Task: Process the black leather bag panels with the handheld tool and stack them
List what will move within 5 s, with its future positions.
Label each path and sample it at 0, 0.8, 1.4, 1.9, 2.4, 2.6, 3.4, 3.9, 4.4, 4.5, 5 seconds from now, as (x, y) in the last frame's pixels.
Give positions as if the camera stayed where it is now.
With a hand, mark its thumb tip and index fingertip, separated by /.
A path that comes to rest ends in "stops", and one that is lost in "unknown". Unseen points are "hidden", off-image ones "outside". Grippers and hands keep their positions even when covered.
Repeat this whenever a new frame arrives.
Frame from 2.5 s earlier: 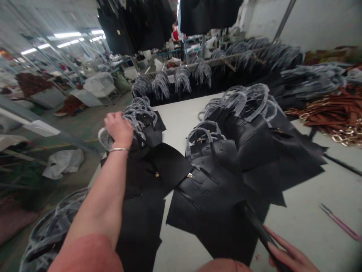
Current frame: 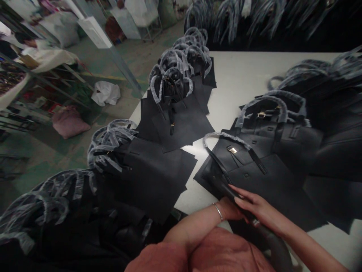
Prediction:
black handheld nozzle tool with hose: (240, 204) (248, 217) (246, 213) (235, 205) (235, 205) (240, 212) (282, 222) (271, 208) (277, 211) (279, 217) (289, 227)
black leather bag panel with handle: hidden (260, 193) (258, 189) (256, 184) (258, 186) (258, 185) (259, 191) (263, 195) (264, 195) (263, 195) (265, 197)
right hand: (237, 198)/(230, 187) (246, 212)/(240, 200) (246, 210)/(239, 200) (231, 198)/(227, 190) (229, 199)/(223, 189) (242, 216)/(232, 197) (284, 222)/(273, 204) (280, 208)/(265, 194) (286, 212)/(268, 196) (286, 213)/(269, 198) (299, 227)/(279, 210)

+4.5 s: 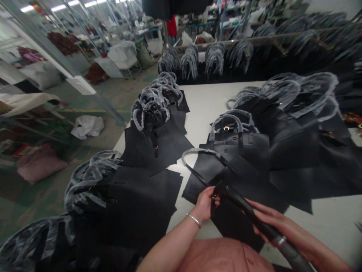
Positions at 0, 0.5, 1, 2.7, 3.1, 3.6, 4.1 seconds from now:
black handheld nozzle tool with hose: (250, 212) (259, 218) (254, 209) hidden (279, 219) (279, 223) (261, 217)
black leather bag panel with handle: (235, 195) (236, 196) (236, 201) (258, 207) (259, 203) (262, 201) (261, 201)
left hand: (216, 188)/(217, 188) (228, 198)/(226, 194) (226, 197)/(227, 195) (226, 188)/(234, 190) (245, 214)/(252, 207) (245, 218)/(251, 214) (249, 229)/(250, 230)
right hand: (250, 206)/(242, 197) (262, 215)/(252, 206) (258, 210)/(247, 200) unknown

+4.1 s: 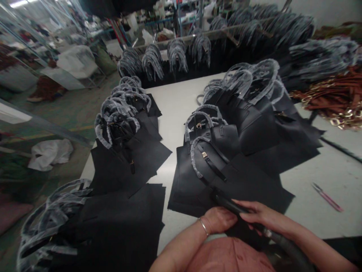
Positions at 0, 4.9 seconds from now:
black leather bag panel with handle: (240, 190) (119, 136)
left hand: (234, 223)/(236, 222) (125, 149)/(119, 145)

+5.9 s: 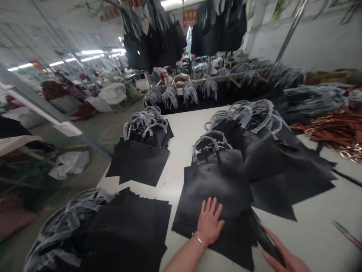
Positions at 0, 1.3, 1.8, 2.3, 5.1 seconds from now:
black handheld nozzle tool with hose: (267, 243) (260, 213) (251, 220) (241, 228) (198, 207)
black leather bag panel with handle: (218, 193) (226, 225) (223, 234) (219, 243) (218, 229)
left hand: (225, 224)/(222, 206) (241, 248)/(236, 223) unknown
right hand: (262, 245)/(260, 225) (249, 199)/(249, 192) unknown

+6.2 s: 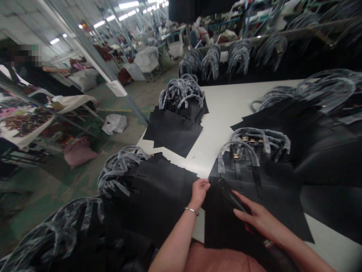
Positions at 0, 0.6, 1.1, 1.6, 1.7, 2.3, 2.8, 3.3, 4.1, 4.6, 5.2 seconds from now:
black handheld nozzle tool with hose: (240, 207) (247, 200) (317, 264) outside outside (269, 226) (281, 232) (284, 233) (282, 237) (281, 229) (279, 219)
black leather bag panel with handle: (244, 218) (240, 216) (245, 211) (255, 217) (254, 218) (249, 221) stops
left hand: (210, 184)/(209, 182) (212, 185)/(214, 180) (241, 163)/(243, 165) (240, 170)/(235, 168) (240, 176)/(233, 175) (243, 186)/(241, 192) (251, 199)/(247, 192) (257, 209)/(253, 195) (238, 193)/(240, 198) (244, 194)/(244, 202) (249, 199)/(249, 203)
right hand: (235, 209)/(233, 192) (241, 197)/(240, 184) (306, 258)/(302, 238) unknown

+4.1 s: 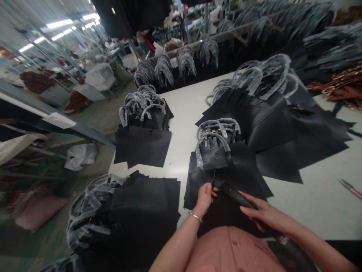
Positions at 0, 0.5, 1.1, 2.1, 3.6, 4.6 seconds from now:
black handheld nozzle tool with hose: (248, 206) (244, 200) (242, 193) (254, 201) (247, 186) (325, 226)
black leather bag panel with handle: (223, 202) (224, 202) (224, 202) (224, 201) (220, 192) (252, 207)
left hand: (211, 183)/(215, 187) (214, 183)/(218, 189) (219, 185)/(222, 188) (219, 185)/(224, 188) (216, 176)/(213, 167) (244, 175)/(238, 173)
right hand: (240, 205)/(237, 192) (238, 200)/(232, 188) (237, 193)/(235, 181) (246, 200)/(245, 187) (241, 182)/(245, 171) (313, 223)/(312, 203)

